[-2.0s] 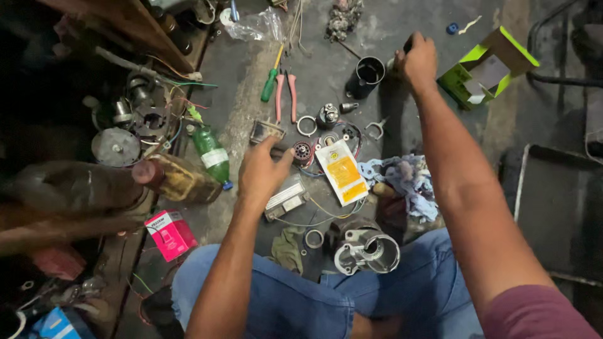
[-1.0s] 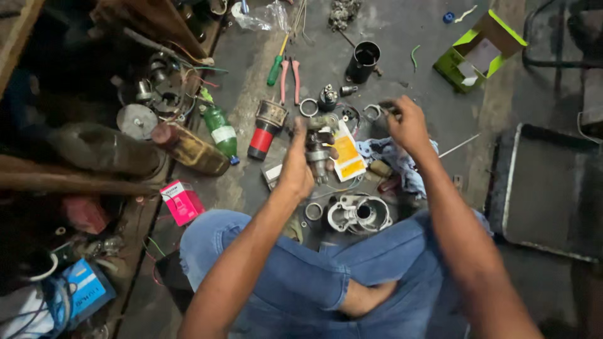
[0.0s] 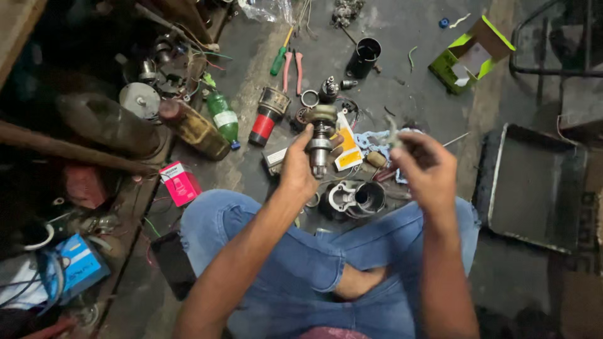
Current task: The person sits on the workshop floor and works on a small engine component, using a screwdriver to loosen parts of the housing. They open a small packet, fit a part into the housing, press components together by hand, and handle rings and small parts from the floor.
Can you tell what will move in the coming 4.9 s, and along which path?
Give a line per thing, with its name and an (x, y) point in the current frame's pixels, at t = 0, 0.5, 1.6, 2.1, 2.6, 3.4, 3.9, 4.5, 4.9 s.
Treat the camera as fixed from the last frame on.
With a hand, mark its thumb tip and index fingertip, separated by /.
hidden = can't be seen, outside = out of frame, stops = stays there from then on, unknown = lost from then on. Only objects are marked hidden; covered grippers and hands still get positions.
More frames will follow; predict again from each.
starter drive gear assembly: (321, 139) (341, 154) (339, 157) (345, 162) (354, 164) (356, 175) (353, 172) stops
gray forked shift lever: (392, 137) (361, 170) (371, 169) (359, 178) (364, 180) (363, 172) (362, 171) (371, 166) (367, 168)
left hand: (307, 125)/(324, 124) (325, 139)/(351, 135) (322, 142)/(352, 137) (323, 150)/(352, 142) (337, 154)/(353, 138) (351, 156)/(357, 162) (347, 153)/(353, 158) (341, 153)/(361, 159) (341, 154)/(364, 160)
right hand: (396, 154)/(399, 141) (378, 176)/(383, 163) (390, 184)/(394, 176) (376, 190)/(381, 184) (382, 190)/(387, 186) (370, 181)/(370, 168) (367, 181)/(369, 160) (378, 176)/(375, 162) (374, 177)/(372, 163)

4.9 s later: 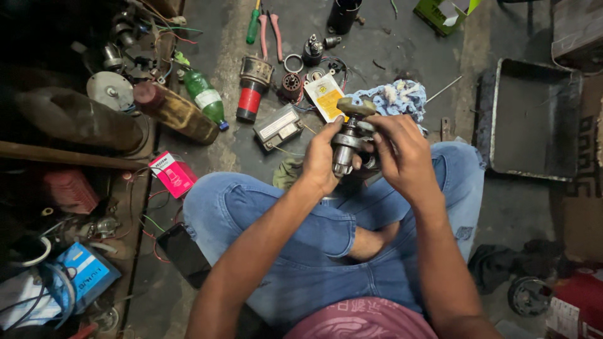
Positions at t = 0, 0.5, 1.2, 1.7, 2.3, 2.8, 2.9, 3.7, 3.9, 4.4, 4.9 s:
gray forked shift lever: (367, 126) (365, 128) (366, 127) (365, 129) (353, 129) (356, 133) (355, 132) (363, 135) stops
left hand: (336, 117)/(360, 120) (343, 121)/(354, 121) (346, 119)/(355, 122) (348, 119)/(357, 120) (339, 117)/(344, 120) (341, 121)/(351, 122) (338, 120)/(350, 119) (331, 121)/(355, 121) (346, 135)/(349, 117) (339, 127)/(346, 107) (338, 128)/(351, 113)
right hand: (375, 135)/(371, 120) (369, 135)/(370, 121) (367, 132)/(371, 121) (366, 134)/(369, 121) (361, 135)/(358, 120) (364, 141)/(360, 125) (362, 141)/(358, 126) (367, 150)/(378, 136) (362, 154)/(373, 141) (372, 151)/(378, 139) (376, 147)/(383, 136)

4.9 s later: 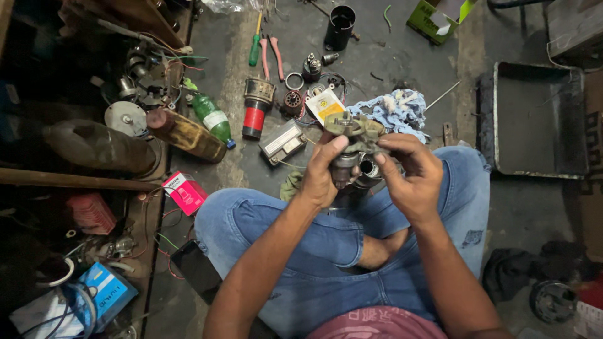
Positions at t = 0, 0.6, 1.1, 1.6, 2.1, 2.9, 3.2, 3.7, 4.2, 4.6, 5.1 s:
starter drive gear assembly: (347, 147) (349, 153) (347, 155) (348, 155) (348, 155) (345, 151) (344, 149) (346, 156) (366, 157) (376, 175) (423, 156)
left hand: (339, 140)/(352, 124) (335, 136)/(360, 138) (335, 136)/(359, 141) (335, 135)/(359, 138) (342, 140)/(355, 134) (334, 134)/(349, 127) (334, 134)/(351, 125) (338, 137)/(354, 134) (363, 155)/(371, 142) (363, 158)/(368, 122) (352, 158)/(343, 118)
right hand: (378, 156)/(384, 145) (368, 163)/(376, 129) (369, 165)/(376, 136) (371, 164)/(379, 131) (369, 162)/(379, 136) (376, 159)/(387, 149) (375, 160)/(384, 153) (376, 165)/(385, 153) (375, 177)/(392, 130) (381, 201)/(375, 145) (423, 173)/(437, 128)

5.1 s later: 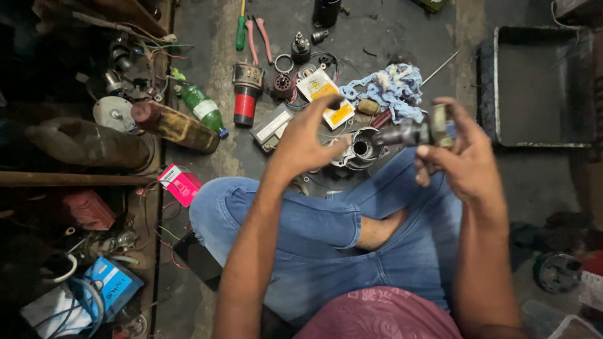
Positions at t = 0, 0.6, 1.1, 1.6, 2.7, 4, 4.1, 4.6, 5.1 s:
starter drive gear assembly: (419, 133) (404, 134) (385, 139) (369, 147) (370, 149) (357, 152) stops
gray forked shift lever: hidden hidden hidden hidden (384, 169) (378, 161) (378, 161) (381, 149) (381, 148)
aluminum starter housing: (358, 151) (355, 157) (357, 163) (361, 160) (366, 163) (375, 161) (376, 162) (382, 148) (381, 148)
left hand: (346, 140)/(335, 99) (369, 183)/(342, 161) (343, 186)/(367, 118) (357, 173)/(348, 127) (364, 175)/(365, 123) (362, 177)/(367, 128) (362, 175)/(367, 125) (372, 170)/(351, 128) (362, 175)/(363, 127)
right hand: (420, 151)/(433, 102) (401, 153)/(411, 106) (383, 158)/(385, 116) (370, 170)/(374, 120) (386, 172)/(378, 126) (386, 164)/(378, 152) (386, 165)/(379, 151) (385, 146)/(383, 131) (401, 140)/(387, 132)

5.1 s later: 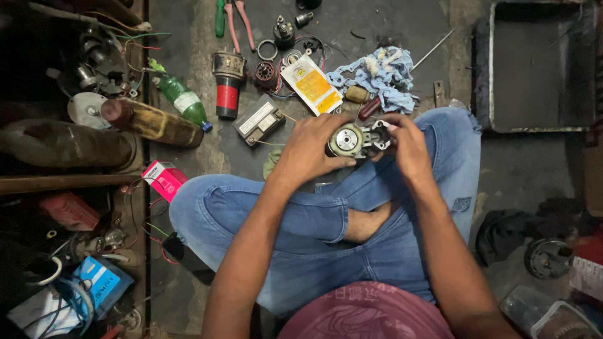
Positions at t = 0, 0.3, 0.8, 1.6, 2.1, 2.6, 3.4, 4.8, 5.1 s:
starter drive gear assembly: (346, 141) (345, 141) (350, 140) (349, 153) (354, 151) (347, 143) (346, 135) (318, 138) (325, 132)
gray forked shift lever: (369, 138) (369, 138) (372, 134) (374, 143) (378, 142) (370, 134) (368, 127) (347, 142) (349, 144)
aluminum starter housing: (368, 139) (366, 140) (369, 135) (356, 148) (366, 139) (366, 136) (342, 161) stops
small metal solenoid plunger: (304, 19) (304, 19) (304, 19) (299, 19) (330, 28) (406, 93) (377, 112) (364, 137) (360, 140)
left hand: (350, 166)/(350, 117) (356, 165)/(350, 113) (363, 160)/(349, 115) (313, 112)/(298, 93) (359, 182)/(353, 121) (358, 167)/(349, 118) (365, 151)/(340, 110) (336, 113)/(319, 108) (345, 120)/(322, 108)
right hand: (392, 127)/(378, 120) (387, 128)/(378, 121) (380, 130)/(378, 120) (308, 29)/(291, 16) (332, 40)/(325, 24) (418, 89)/(420, 78) (375, 104)/(364, 116) (372, 134)/(366, 115) (363, 142)/(359, 124)

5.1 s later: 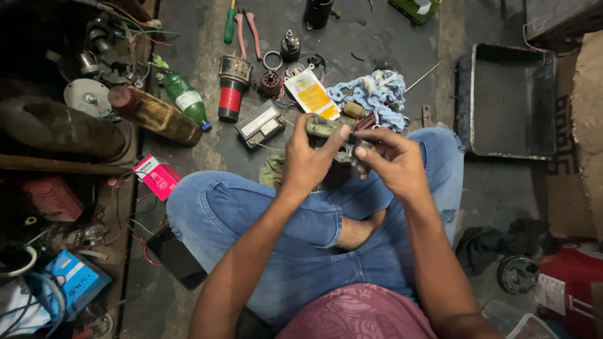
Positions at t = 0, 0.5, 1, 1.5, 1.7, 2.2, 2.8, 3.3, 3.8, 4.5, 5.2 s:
starter drive gear assembly: (322, 141) (318, 153) (322, 146) (339, 137) (348, 132) (351, 136) (345, 142) (347, 146) (344, 150) stops
gray forked shift lever: (345, 154) (338, 154) (344, 153) (362, 146) (373, 143) (370, 143) (367, 144) stops
aluminum starter housing: (343, 163) (343, 163) (343, 163) (343, 163) (343, 163) (343, 163) (378, 146) (378, 144) (376, 143) stops
small metal solenoid plunger: (363, 147) (359, 141) (360, 132) (378, 131) (388, 126) (388, 123) (379, 131) (379, 135) stops
left hand: (345, 130)/(322, 119) (325, 123)/(325, 120) (336, 133)/(329, 130) (356, 138)/(340, 112) (369, 144)/(353, 108) (373, 152)/(351, 108) (361, 162)/(346, 121) (366, 166)/(344, 121) (363, 169)/(344, 127) (358, 167)/(339, 129) (361, 168)/(343, 125)
right hand: (359, 153)/(355, 136) (354, 161)/(359, 128) (359, 154)/(370, 121) (376, 144)/(386, 117) (384, 141)/(397, 116) (386, 136)/(395, 117) (376, 143)/(383, 126) (378, 146)/(385, 129) (374, 147)/(381, 132) (372, 149)/(375, 139) (381, 145)/(378, 136)

